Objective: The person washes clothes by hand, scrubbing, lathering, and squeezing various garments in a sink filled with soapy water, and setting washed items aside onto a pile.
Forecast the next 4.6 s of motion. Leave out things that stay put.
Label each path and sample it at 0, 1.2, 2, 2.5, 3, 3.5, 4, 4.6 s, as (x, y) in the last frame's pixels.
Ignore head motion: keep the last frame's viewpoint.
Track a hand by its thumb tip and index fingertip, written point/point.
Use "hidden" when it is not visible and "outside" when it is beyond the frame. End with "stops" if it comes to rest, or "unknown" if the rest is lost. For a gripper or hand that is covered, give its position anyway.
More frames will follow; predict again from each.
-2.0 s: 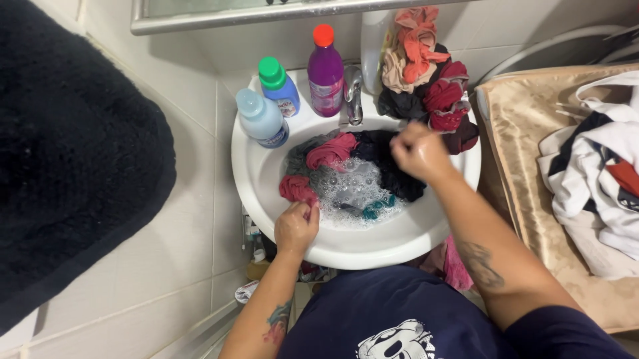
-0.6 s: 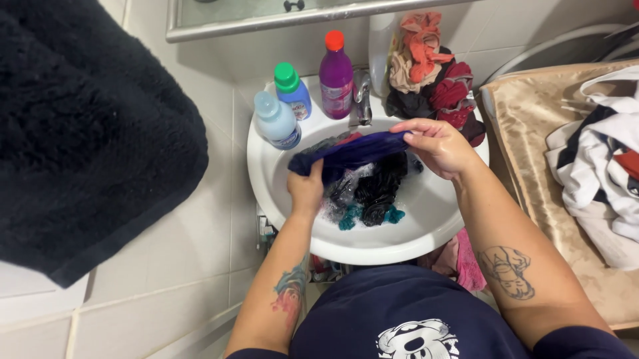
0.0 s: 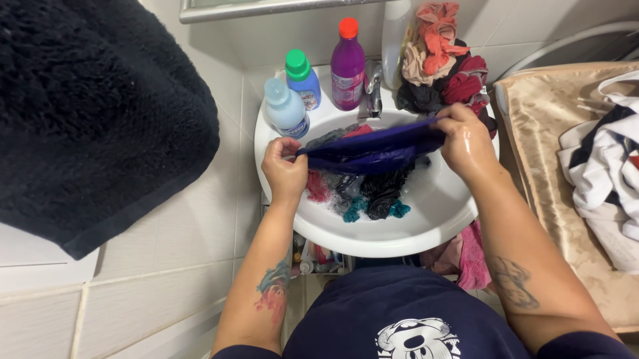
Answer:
navy blue underwear: (369, 150) (361, 166) (352, 151) (351, 193) (362, 194) (356, 206) (363, 173) (371, 191)
left hand: (300, 154)/(296, 145) (298, 154)/(301, 150) (322, 130)/(319, 132) (337, 165)/(349, 173) (352, 173)/(359, 182) (348, 192)/(348, 183) (343, 160)/(342, 163) (365, 173)/(373, 183)
right hand: (451, 137)/(434, 130) (408, 130)/(405, 118) (389, 173)/(385, 139) (360, 179)/(357, 172) (359, 152)/(364, 160) (360, 176)/(362, 171) (374, 139)/(371, 143) (369, 145)/(370, 147)

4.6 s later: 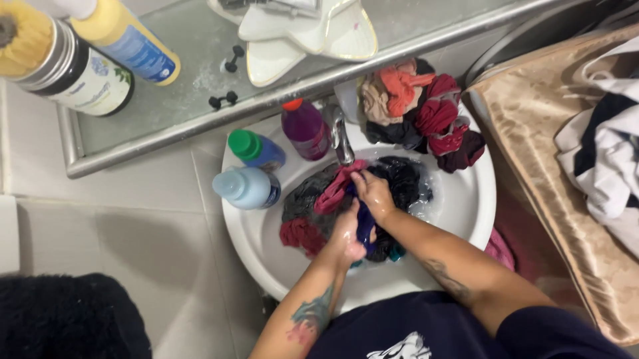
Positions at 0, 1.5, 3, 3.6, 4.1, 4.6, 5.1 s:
navy blue underwear: (364, 221) (349, 230) (352, 220) (387, 254) (365, 261) (368, 265) (580, 284)
left hand: (353, 198)/(364, 207) (343, 192)/(352, 204) (359, 233)/(337, 192) (362, 206)/(347, 186) (346, 194)/(343, 202) (325, 198)/(336, 206) (342, 262)/(331, 267)
right hand: (351, 175)/(352, 175) (341, 192)/(348, 206) (347, 202)/(344, 195) (383, 203)/(351, 199) (342, 249)/(335, 224) (353, 246)/(354, 231) (431, 145)/(457, 115)

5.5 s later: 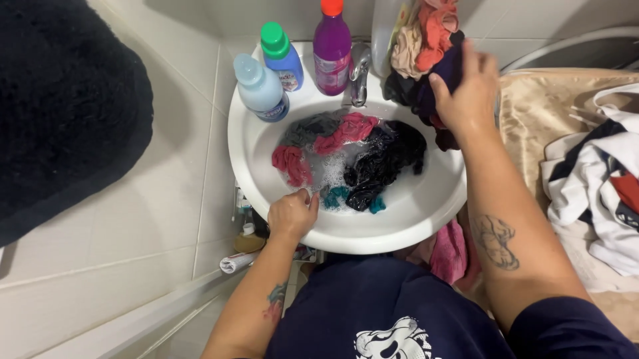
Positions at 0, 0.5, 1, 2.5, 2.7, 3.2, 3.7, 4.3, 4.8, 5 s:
black underwear: (397, 147) (397, 147) (370, 171) (380, 134) (388, 120) (371, 120) (361, 127) (358, 159) (371, 165) (368, 174)
left hand: (317, 196)/(306, 205) (314, 196)/(304, 204) (314, 196)/(305, 201) (350, 163)/(346, 142) (345, 144)/(338, 125) (365, 115)/(373, 121) (344, 89)/(362, 119) (372, 122)/(362, 138) (357, 139)/(364, 153) (377, 154)/(382, 162)
right hand: (437, 80)/(469, 45) (351, 200)/(335, 141) (329, 193)/(333, 168) (394, 87)/(399, 96) (422, 70)/(423, 68) (404, 71)/(410, 56) (406, 123)/(387, 123) (386, 138)/(375, 127) (394, 142)/(386, 148) (381, 134)/(379, 154)

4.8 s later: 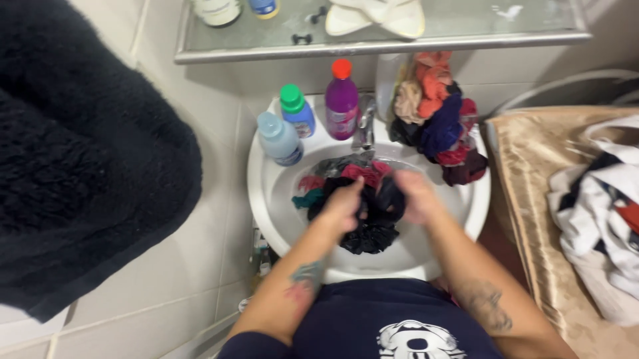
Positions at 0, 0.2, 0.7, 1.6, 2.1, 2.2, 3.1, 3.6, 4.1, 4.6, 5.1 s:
navy blue underwear: (442, 126) (442, 126) (442, 126) (442, 126) (442, 126) (442, 126) (442, 126) (442, 126) (442, 126) (379, 174) (454, 99)
black underwear: (377, 201) (375, 208) (365, 206) (362, 209) (362, 204) (366, 206) (395, 166) (371, 203) (365, 219) (356, 226) (386, 208)
left hand: (362, 176)/(369, 189) (382, 187)/(387, 195) (374, 193)/(384, 199) (349, 199)/(345, 196) (366, 187)/(372, 194) (366, 190)/(371, 198) (357, 163)/(346, 165) (343, 198)/(326, 200) (354, 205)/(354, 197) (354, 209)/(354, 198) (353, 201)/(357, 189)
right hand: (397, 179)/(390, 186) (384, 171)/(384, 189) (380, 184)/(379, 195) (373, 207)/(373, 193) (360, 178)/(360, 194) (366, 174)/(364, 191) (448, 155)/(450, 157) (395, 192)/(400, 184) (366, 206)/(372, 193) (378, 186)/(380, 177) (481, 95)/(491, 87)

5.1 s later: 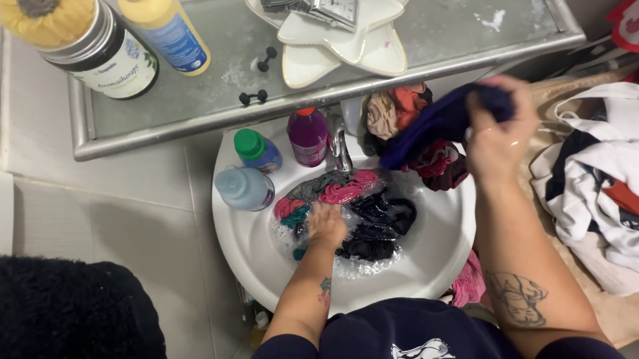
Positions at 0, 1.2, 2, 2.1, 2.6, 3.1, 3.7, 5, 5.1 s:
navy blue underwear: (444, 118) (426, 127) stops
black underwear: (371, 214) (351, 223) (342, 230) (339, 229) (343, 230) (343, 222) (341, 207) (348, 221) (349, 209)
left hand: (336, 215)/(337, 198) (341, 224)/(337, 212) (335, 205)/(345, 205) (338, 209)/(347, 212) (336, 202)/(344, 208) (334, 220)/(328, 215) (324, 190)/(334, 190) (346, 220)/(338, 213) (357, 222)/(340, 193)
right hand: (468, 98)/(480, 88) (364, 215)/(363, 203) (328, 202)/(335, 217) (330, 207)/(337, 219) (337, 200)/(339, 203) (348, 228)/(353, 210) (335, 208)/(336, 206) (351, 221)/(349, 210) (346, 215)/(345, 202)

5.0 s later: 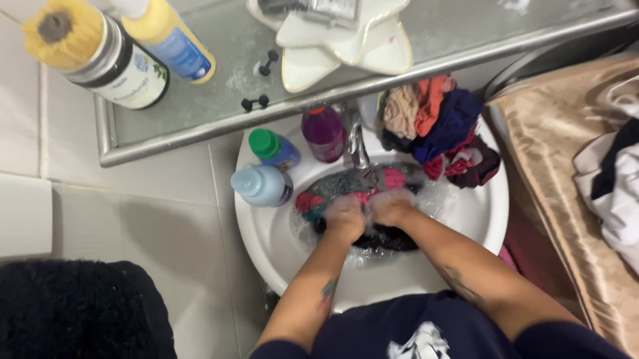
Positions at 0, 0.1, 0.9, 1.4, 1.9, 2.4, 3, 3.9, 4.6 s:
black underwear: (367, 217) (369, 206) (375, 222) (353, 205) (365, 248) (351, 226) (413, 203) (476, 132) (467, 123)
left hand: (366, 217)/(358, 210) (377, 220)/(359, 190) (385, 224)/(367, 207) (337, 195)/(341, 193) (372, 213)/(373, 210) (350, 190)/(348, 200) (347, 251)/(331, 237) (332, 261)/(317, 267) (332, 263)/(318, 269)
right hand: (371, 218)/(369, 207) (365, 212)/(365, 199) (394, 190)/(366, 199) (347, 209)/(349, 203) (358, 250)/(344, 244) (344, 251)/(354, 239) (405, 229)/(430, 187) (434, 159)/(515, 107) (426, 153)/(500, 97)

